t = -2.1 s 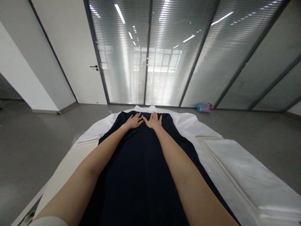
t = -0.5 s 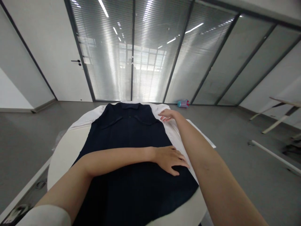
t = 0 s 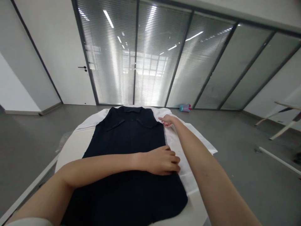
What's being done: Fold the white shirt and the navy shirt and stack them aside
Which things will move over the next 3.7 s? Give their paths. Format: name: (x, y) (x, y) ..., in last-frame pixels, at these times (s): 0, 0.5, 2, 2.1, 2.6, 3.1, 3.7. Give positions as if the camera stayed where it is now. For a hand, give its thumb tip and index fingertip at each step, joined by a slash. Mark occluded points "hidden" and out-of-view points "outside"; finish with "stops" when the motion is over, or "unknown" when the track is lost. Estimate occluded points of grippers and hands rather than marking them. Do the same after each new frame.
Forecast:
navy shirt: (132, 149) (128, 155) (122, 153) (118, 149) (121, 146) (118, 152) (123, 151)
left hand: (172, 173)/(176, 171) (153, 177)/(151, 177) unknown
right hand: (158, 118)/(161, 123) (146, 114)/(148, 115) (132, 110)/(135, 108) (132, 110)/(135, 108) (129, 110)/(136, 108) (118, 118)/(119, 118) (59, 215)/(50, 211)

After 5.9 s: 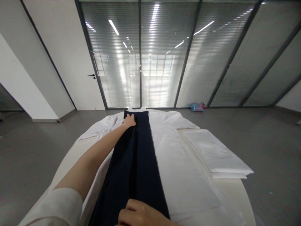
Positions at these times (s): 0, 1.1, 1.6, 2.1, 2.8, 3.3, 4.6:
navy shirt: (134, 163) (134, 163) (135, 163) (136, 166) (121, 179) (121, 179) (125, 184)
left hand: (136, 124)/(133, 117) (134, 119)/(131, 116) (139, 123)/(136, 118) (145, 138)/(149, 131) (146, 157)/(150, 150) unknown

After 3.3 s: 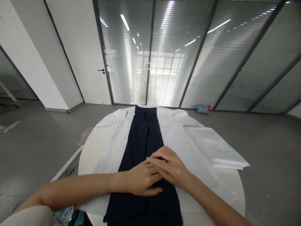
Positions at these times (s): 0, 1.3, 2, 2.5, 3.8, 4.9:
navy shirt: (143, 148) (144, 159) (145, 138) (144, 139) (147, 143) (145, 139)
right hand: (155, 163)/(145, 160) (183, 216)/(167, 206) (167, 135)/(163, 142) (163, 152)/(164, 157) (165, 154)/(168, 163) (168, 159)/(166, 147)

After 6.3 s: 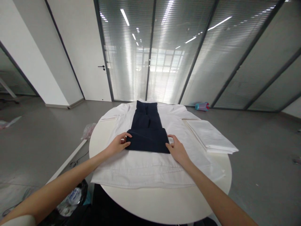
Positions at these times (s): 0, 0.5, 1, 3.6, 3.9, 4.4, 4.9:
left hand: (132, 143)/(131, 138) (134, 127)/(129, 124) (135, 127)/(132, 119) (137, 107)/(136, 106) (139, 114)/(137, 110) (141, 118)/(140, 114) (141, 114)/(142, 111)
right hand: (167, 144)/(166, 138) (163, 135)/(164, 130) (166, 133)/(167, 127) (161, 105)/(161, 108) (158, 114)/(162, 113) (158, 120)/(159, 116) (153, 114)/(153, 111)

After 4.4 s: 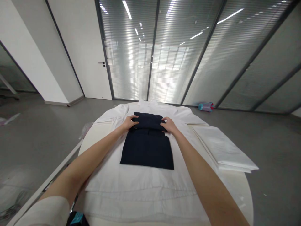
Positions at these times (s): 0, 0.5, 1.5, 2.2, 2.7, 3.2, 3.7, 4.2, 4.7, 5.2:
navy shirt: (148, 139) (147, 140) (147, 138) (148, 150) (147, 152) (150, 149) (147, 148) (148, 149) (150, 149) (233, 138)
left hand: (140, 123)/(139, 117) (141, 118)/(142, 114) (139, 117)/(139, 109) (129, 149)/(138, 145) (140, 151)/(143, 146) (141, 152)/(142, 137) (132, 139)/(129, 134) (132, 151)/(124, 121) (131, 156)/(137, 135) (201, 118)/(196, 109)
right hand: (160, 124)/(161, 120) (154, 118)/(154, 114) (158, 119)/(159, 115) (173, 152)/(165, 148) (158, 152)/(155, 148) (162, 152)/(167, 139) (161, 139)/(166, 141) (163, 140)/(163, 135) (169, 144)/(170, 136) (250, 143)/(260, 142)

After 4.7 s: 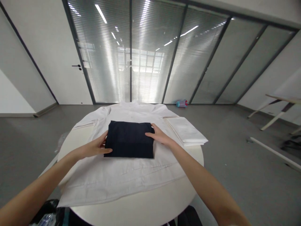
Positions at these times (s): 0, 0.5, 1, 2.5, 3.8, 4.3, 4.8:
navy shirt: (130, 139) (188, 121) (190, 128) stops
white button-up shirt: (129, 164) (129, 164) (129, 164) (129, 164) hidden (132, 140) (132, 141)
left hand: (113, 148)/(118, 130) (169, 110)/(165, 104) (172, 119)/(169, 114) (116, 128)/(114, 122) (114, 127)/(113, 122) (114, 127)/(113, 122) (113, 125)/(113, 121)
right hand: (146, 133)/(146, 127) (198, 123)/(205, 122) (197, 132)/(207, 132) (146, 119)/(148, 115) unknown

